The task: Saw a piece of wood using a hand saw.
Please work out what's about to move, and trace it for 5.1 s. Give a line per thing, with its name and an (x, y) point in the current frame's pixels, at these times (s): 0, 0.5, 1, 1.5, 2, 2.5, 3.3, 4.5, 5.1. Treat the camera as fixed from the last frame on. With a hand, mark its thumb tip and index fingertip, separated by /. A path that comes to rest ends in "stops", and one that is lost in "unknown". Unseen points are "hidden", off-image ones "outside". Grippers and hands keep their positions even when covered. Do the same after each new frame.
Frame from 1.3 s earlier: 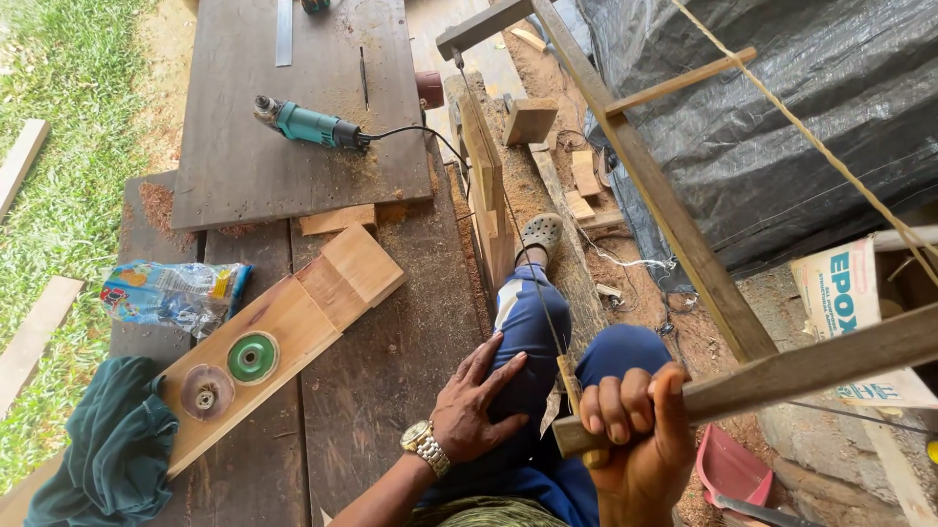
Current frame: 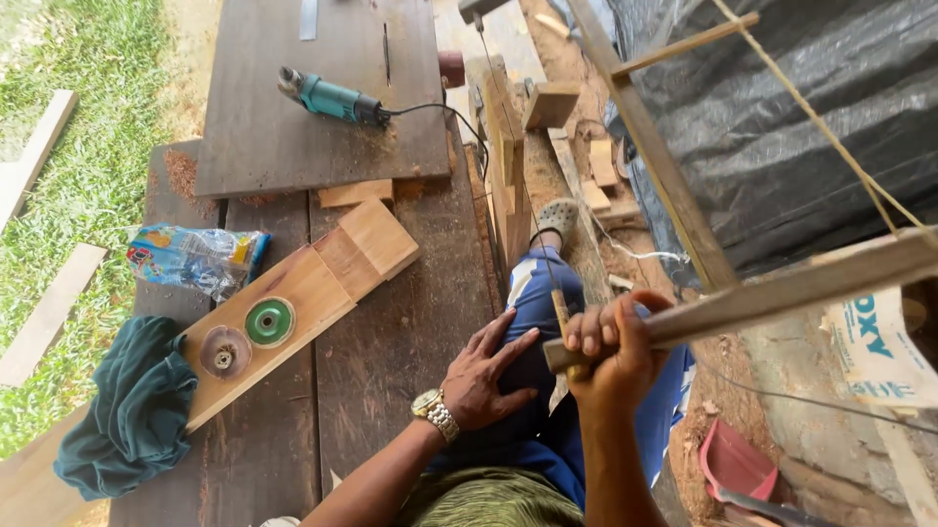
wooden frame bow saw: (652, 154) (676, 187) (635, 112) (648, 149) (661, 176) (633, 108) (644, 134) (678, 164) (647, 117)
right hand: (629, 312)/(646, 296) (662, 397)/(674, 386) (618, 239)/(620, 245) (621, 314)/(630, 310) (648, 337)/(642, 353) (610, 235)/(607, 257) (616, 269)/(611, 290) (650, 315)/(663, 315) (607, 201)/(614, 207)

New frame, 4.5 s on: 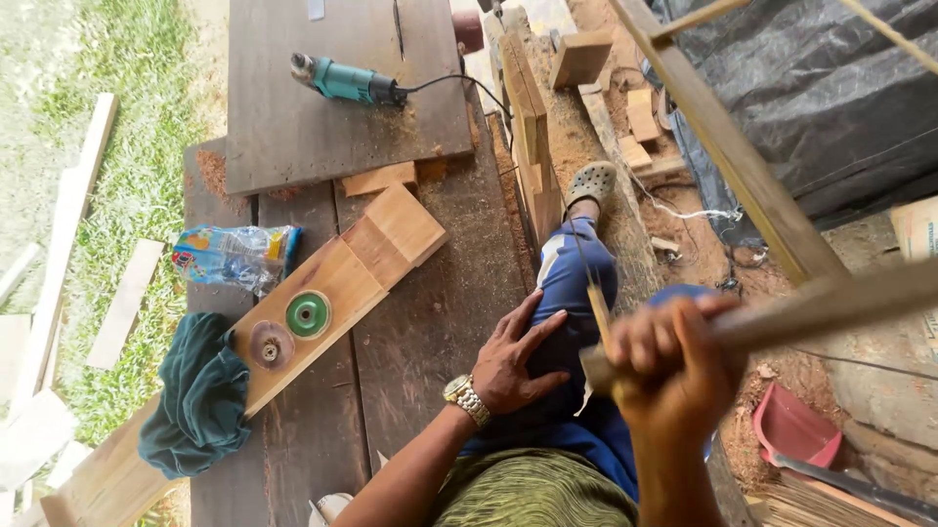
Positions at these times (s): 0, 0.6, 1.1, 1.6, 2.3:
wooden frame bow saw: (718, 139) (681, 81) (725, 183) (699, 130) (679, 76)
right hand: (688, 314)/(703, 313) (636, 181)/(645, 188) (705, 398)/(713, 397) (660, 271)/(674, 268) (645, 193)/(654, 195)

